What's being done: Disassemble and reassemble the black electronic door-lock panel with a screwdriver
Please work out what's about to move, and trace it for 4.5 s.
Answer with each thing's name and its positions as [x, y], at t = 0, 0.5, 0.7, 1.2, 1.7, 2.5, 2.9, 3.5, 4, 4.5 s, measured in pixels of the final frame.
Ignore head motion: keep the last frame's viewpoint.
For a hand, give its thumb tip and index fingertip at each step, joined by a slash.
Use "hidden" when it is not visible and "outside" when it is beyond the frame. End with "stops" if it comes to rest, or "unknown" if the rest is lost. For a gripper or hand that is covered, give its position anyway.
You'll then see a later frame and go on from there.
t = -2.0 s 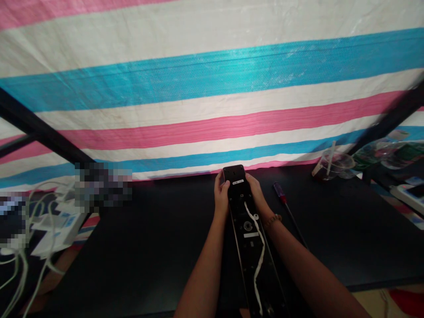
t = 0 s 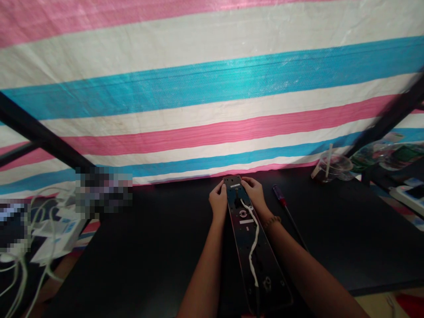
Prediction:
black lock back plate: [250, 231] [251, 236] [252, 238] [252, 240] [251, 242] [251, 235] [250, 231] [250, 232] [252, 237] [251, 237]

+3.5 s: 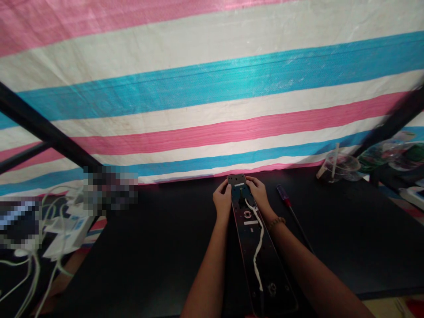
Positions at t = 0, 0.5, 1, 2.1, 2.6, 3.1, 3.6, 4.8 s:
screwdriver with purple and red handle: [288, 202] [288, 202] [288, 202] [288, 202] [288, 202] [288, 202] [288, 202] [287, 187]
right hand: [246, 181]/[244, 179] [248, 178]/[243, 176] [248, 178]/[243, 177] [247, 178]/[243, 177] [247, 178]/[243, 177] [247, 178]/[243, 177] [248, 178]/[243, 174] [276, 185]/[279, 184]

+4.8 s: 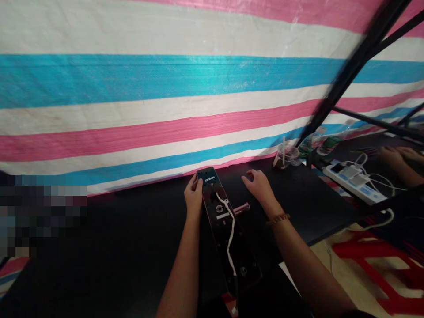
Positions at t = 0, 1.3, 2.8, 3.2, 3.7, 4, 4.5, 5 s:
screwdriver with purple and red handle: [250, 178] [211, 178] [201, 182] [207, 179] [219, 172] [215, 177] [201, 183] [210, 181]
left hand: [202, 179]/[198, 174] [204, 180]/[199, 174] [204, 180]/[200, 176] [203, 202]/[202, 195] [211, 211]/[209, 205] [212, 214]/[207, 205] stops
right hand: [242, 178]/[245, 177] [208, 196]/[208, 199] [196, 192]/[201, 188] [202, 192]/[203, 189] [213, 184]/[207, 185] [211, 187]/[204, 186] [198, 191]/[193, 194] [205, 189]/[202, 194]

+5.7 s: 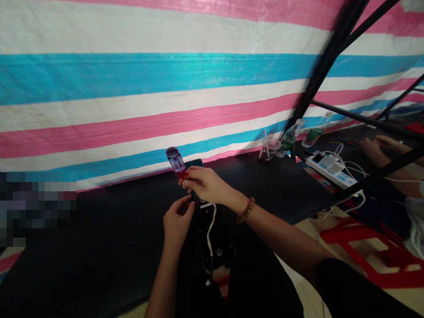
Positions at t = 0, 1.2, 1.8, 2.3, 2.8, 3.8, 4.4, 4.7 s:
screwdriver with purple and red handle: [183, 176] [185, 167] [198, 159] [226, 147] [208, 138] [203, 132] [202, 128] [200, 128]
left hand: [195, 203]/[191, 197] [195, 201]/[191, 195] [193, 198]/[192, 195] [182, 204]/[182, 202] [193, 207]/[191, 197] [201, 216]/[201, 201] [203, 222]/[202, 205] [203, 223]/[202, 205]
right hand: [182, 182]/[180, 188] [178, 178]/[179, 178] [189, 169]/[183, 168] [216, 149]/[211, 151] [203, 140]/[201, 145] [199, 135]/[197, 142] [198, 132]/[196, 141] [197, 132]/[195, 141]

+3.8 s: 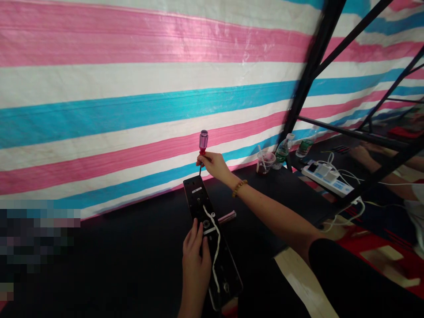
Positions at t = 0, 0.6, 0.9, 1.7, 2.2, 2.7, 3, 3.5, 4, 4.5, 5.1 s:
screwdriver with purple and red handle: [202, 153] [201, 150] [199, 151] [198, 153] [205, 159] [210, 169] [207, 165] [199, 153] stops
left hand: [205, 238]/[204, 222] [206, 245]/[205, 226] stops
right hand: [199, 156]/[197, 163] [198, 155]/[196, 162] [197, 155]/[195, 163] [195, 156]/[193, 164] [201, 160]/[198, 167] [205, 170]/[201, 173] [203, 166]/[199, 172] [195, 157]/[193, 163] [194, 159]/[192, 163] [196, 156]/[193, 157] [194, 158]/[195, 158]

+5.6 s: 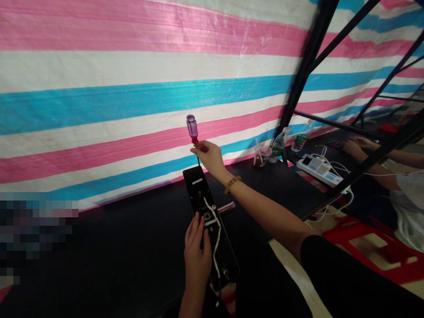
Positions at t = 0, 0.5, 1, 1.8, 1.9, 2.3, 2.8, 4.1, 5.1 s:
black lock back plate: [211, 223] [211, 223] [211, 223] [210, 223] [210, 223] [210, 223] [210, 222] [307, 229] [266, 197]
screwdriver with purple and red handle: [195, 141] [197, 141] [195, 142] [230, 186] [233, 187] [246, 191] [240, 191] stops
left hand: [206, 232]/[205, 216] [206, 232]/[205, 216] [207, 231]/[205, 215] [200, 235]/[197, 228] [198, 236]/[195, 230] [180, 228]/[179, 226] [179, 224]/[178, 222] [210, 226]/[202, 212] [189, 231]/[183, 221]
right hand: [192, 148]/[193, 148] [194, 148]/[193, 149] [194, 150]/[192, 151] [221, 195]/[219, 194] [226, 194]/[224, 194] [245, 194]/[247, 199] [205, 200]/[202, 189] [269, 171]/[263, 171] [213, 215]/[210, 207]

